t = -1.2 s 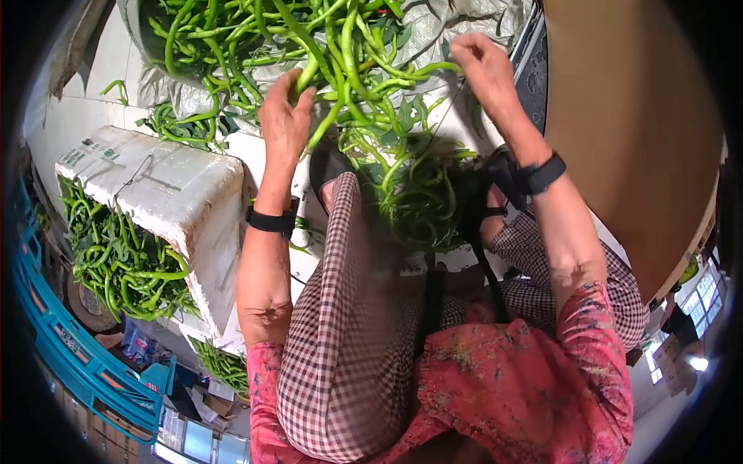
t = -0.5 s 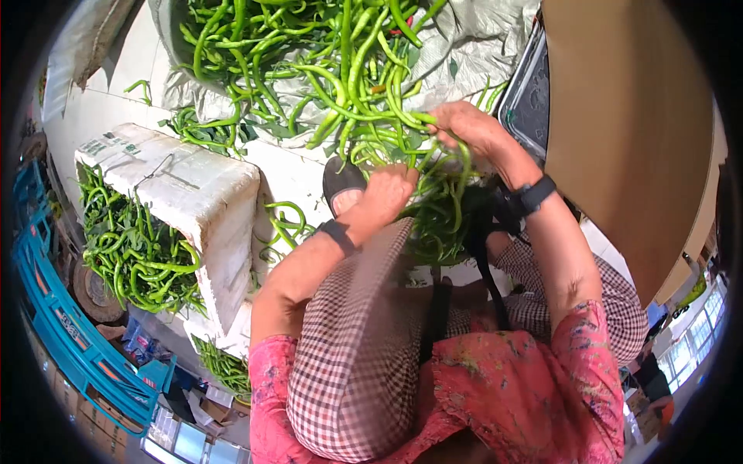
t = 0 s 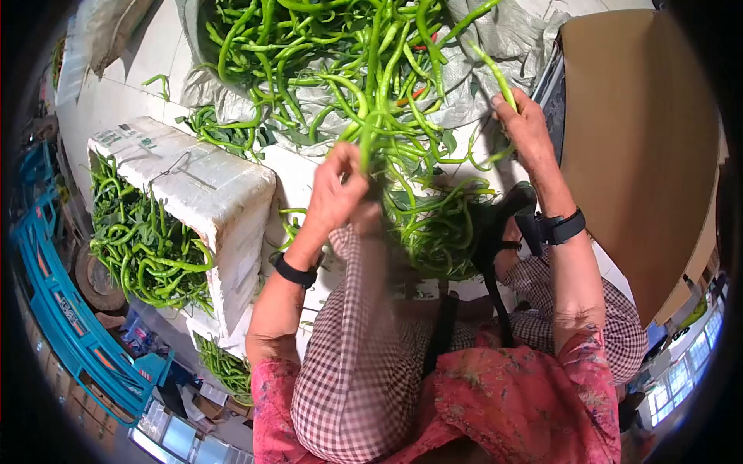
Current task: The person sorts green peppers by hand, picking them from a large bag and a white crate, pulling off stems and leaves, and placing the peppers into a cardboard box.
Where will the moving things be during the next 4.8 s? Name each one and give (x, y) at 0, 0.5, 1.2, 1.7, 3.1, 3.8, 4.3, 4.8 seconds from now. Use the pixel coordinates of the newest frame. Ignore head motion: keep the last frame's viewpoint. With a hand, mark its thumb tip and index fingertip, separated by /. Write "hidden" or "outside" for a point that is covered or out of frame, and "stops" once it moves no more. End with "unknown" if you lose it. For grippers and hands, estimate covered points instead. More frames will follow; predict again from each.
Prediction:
large bunch of green peppers: (374, 81) (378, 96) (374, 73) (369, 82) (316, 128) hidden outside outside
small bunch of long green peppers: (497, 77) (431, 106) (453, 96) (468, 82) (504, 68) (613, 187) (577, 355) (657, 331)
left hand: (360, 173)/(361, 167) (369, 111)/(349, 104) (389, 98)/(367, 92) (372, 111)/(369, 102) (307, 123)/(319, 104) unknown
right hand: (496, 103)/(497, 108) (426, 140)/(434, 131) (439, 113)/(431, 108) (448, 115)/(446, 115) (513, 101)/(479, 77) (600, 246)/(548, 186) (558, 394)/(536, 344) (653, 340)/(622, 347)

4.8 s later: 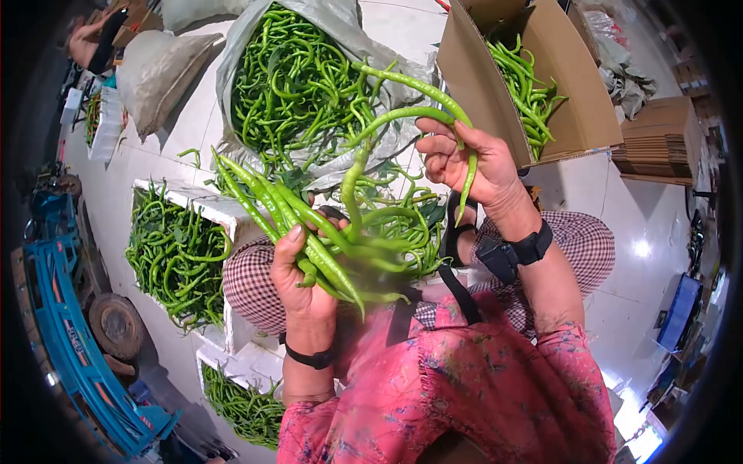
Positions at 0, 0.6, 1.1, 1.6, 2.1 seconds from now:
large bunch of green peppers: (311, 232) (305, 229) (288, 238) (297, 243) (302, 239)
small bunch of long green peppers: (432, 102) (421, 130) (403, 167) (376, 170) (387, 165)
left hand: (295, 231)/(308, 198) (290, 235)/(308, 197) (271, 247)/(288, 204) (278, 237)/(297, 203) (279, 243)/(293, 201)
right hand: (466, 119)/(418, 122) (439, 152)/(411, 154) (431, 204)/(416, 202) (384, 201)/(373, 196) (404, 201)/(394, 200)

